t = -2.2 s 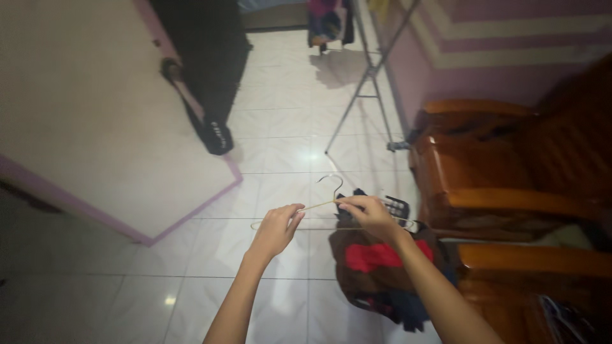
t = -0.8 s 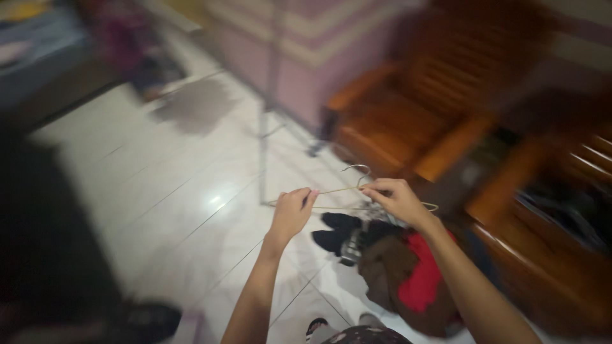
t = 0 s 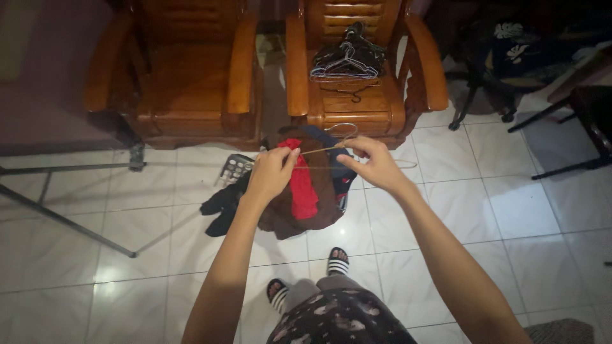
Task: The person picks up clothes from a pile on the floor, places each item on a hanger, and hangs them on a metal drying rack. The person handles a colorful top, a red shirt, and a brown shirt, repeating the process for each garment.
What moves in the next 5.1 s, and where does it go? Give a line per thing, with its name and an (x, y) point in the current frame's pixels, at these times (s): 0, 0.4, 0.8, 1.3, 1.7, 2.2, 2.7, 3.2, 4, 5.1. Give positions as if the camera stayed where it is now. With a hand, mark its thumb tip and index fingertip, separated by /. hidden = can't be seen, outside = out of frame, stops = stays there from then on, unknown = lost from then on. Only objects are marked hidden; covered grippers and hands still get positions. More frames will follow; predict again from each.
gold wire hanger: (337, 157) (343, 146) (333, 150) (332, 133) (321, 118) (332, 119) (331, 134) (356, 96) (376, 93) (376, 123)
red shirt: (300, 182) (300, 182) (300, 182) (305, 162) (307, 167) (304, 165) (312, 183) (312, 159) (317, 167) (291, 166)
left hand: (297, 152)/(290, 161) (272, 154)/(280, 151) (287, 173)/(284, 165) (291, 138)/(292, 136) (303, 123)/(307, 121) (281, 155)/(283, 142) (315, 172)/(313, 152) (291, 124)/(293, 115) (260, 147)/(268, 142) (264, 145)/(277, 113)
right hand: (342, 157)/(342, 150) (344, 135)/(349, 138) (336, 140)/(339, 142) (336, 137)/(339, 142) (313, 142)/(324, 127) (325, 133)/(335, 119) (316, 138)/(328, 133) (353, 112)/(367, 105) (367, 123)/(371, 113) (387, 122)/(382, 122)

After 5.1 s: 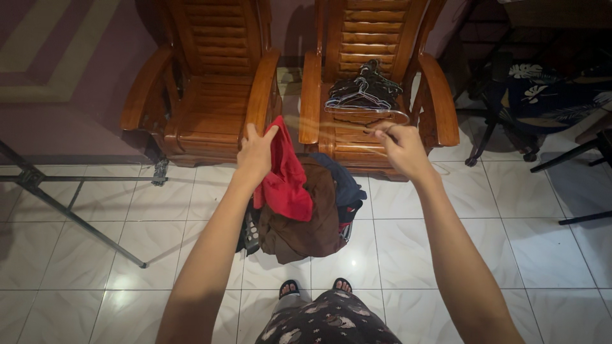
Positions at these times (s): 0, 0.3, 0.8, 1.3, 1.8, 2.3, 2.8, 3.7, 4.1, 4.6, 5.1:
gold wire hanger: (368, 136) (366, 136) (324, 155) (333, 155) (359, 149) (333, 164) (365, 150) (330, 160) (321, 161) (310, 159) (290, 150)
red shirt: (284, 177) (282, 176) (287, 183) (279, 187) (299, 180) (287, 183) (294, 171) (296, 192) (291, 199) (282, 196) (270, 196)
left hand: (262, 156)/(275, 126) (257, 150)/(270, 127) (293, 148)/(308, 134) (266, 148)/(273, 141) (263, 146)/(275, 133) (266, 145)/(278, 134) (248, 134)/(252, 124) (320, 154)/(319, 146) (311, 159)/(304, 160) (294, 161)/(293, 156) (273, 148)/(271, 146)
right hand: (378, 134)/(375, 134) (377, 132)/(374, 135) (328, 150)/(326, 155) (347, 143)/(344, 152) (376, 122)/(373, 149) (361, 135)/(359, 159) (386, 130)/(380, 154) (340, 137)/(343, 162) (329, 138)/(335, 163) (304, 191)/(310, 174) (293, 211)/(297, 206)

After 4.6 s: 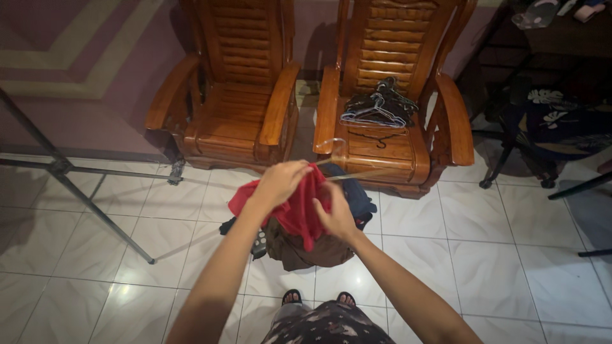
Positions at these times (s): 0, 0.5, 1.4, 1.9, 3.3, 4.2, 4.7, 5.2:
gold wire hanger: (325, 170) (306, 159) (275, 159) (293, 159) (289, 156) (291, 146) (306, 156) (314, 153)
red shirt: (295, 204) (283, 203) (285, 201) (290, 184) (301, 192) (305, 193) (312, 194) (314, 199)
left hand: (309, 171)/(308, 166) (289, 157)/(287, 155) (253, 162)/(252, 158) (269, 160)/(265, 153) (267, 155)/(266, 152) (271, 144)/(267, 142) (287, 155)/(287, 151) (296, 153)/(294, 150)
right hand: (315, 201)/(323, 184) (303, 220)/(308, 215) (353, 177)/(360, 176) (369, 175)/(367, 167) (389, 193)/(392, 188) (387, 187)/(399, 183) (378, 184)/(384, 180) (341, 180)/(345, 157)

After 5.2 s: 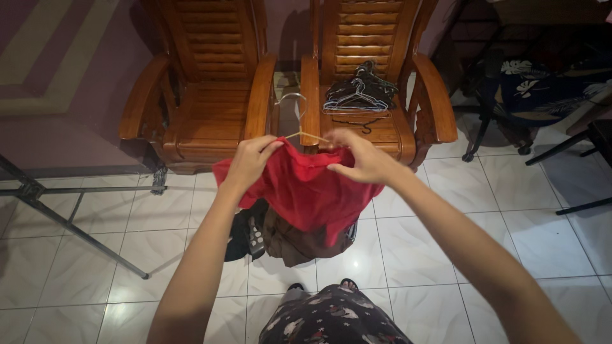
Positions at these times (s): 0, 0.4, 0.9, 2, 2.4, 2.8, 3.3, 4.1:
gold wire hanger: (300, 142) (330, 135) (329, 144) (298, 153) (297, 151) (284, 150) (226, 155) (18, 293)
red shirt: (306, 189) (314, 182) (310, 187) (300, 189) (301, 188) (291, 189) (246, 197) (96, 301)
left hand: (282, 145)/(279, 142) (262, 166)/(255, 160) (256, 181)/(255, 172) (256, 167)/(250, 167) (259, 165)/(254, 167) (249, 168)/(248, 168) (187, 179)/(187, 176) outside
right hand: (331, 167)/(332, 143) (361, 138)/(361, 136) (362, 143)/(360, 137) (369, 153)/(369, 149) (380, 154)/(382, 147) (318, 147)/(310, 139) (257, 140)/(251, 137) (39, 244)/(32, 248)

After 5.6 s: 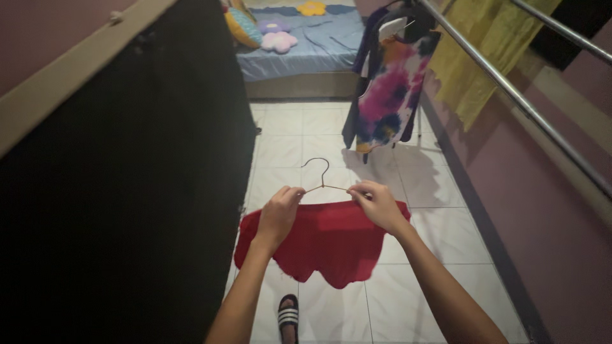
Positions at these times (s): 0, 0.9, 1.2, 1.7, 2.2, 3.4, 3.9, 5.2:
gold wire hanger: (323, 196) (383, 128) (395, 113) (401, 79) (416, 66) (407, 80) hidden hidden
red shirt: (323, 241) (368, 137) (378, 101) (375, 54) (373, 48) (372, 16) (372, 16) hidden
left hand: (299, 195)/(301, 192) (377, 129)/(380, 121) (395, 98)/(401, 101) (403, 69)/(408, 68) (415, 62)/(420, 63) (403, 117)/(414, 115) (398, 175)/(413, 181) outside
right hand: (355, 194)/(351, 192) (397, 131)/(390, 129) (400, 109)/(395, 106) (401, 83)/(405, 74) (419, 87)/(422, 83) (424, 136)/(436, 133) (371, 237)/(388, 246) outside

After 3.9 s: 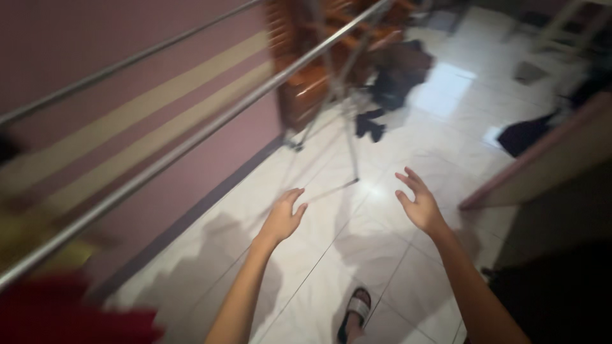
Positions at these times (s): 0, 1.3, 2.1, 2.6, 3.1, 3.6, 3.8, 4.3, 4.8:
left hand: (305, 206)/(302, 192) (474, 60)/(469, 54) outside outside outside outside outside outside outside
right hand: (397, 193)/(397, 175) (521, 77)/(530, 65) outside outside outside outside outside outside outside

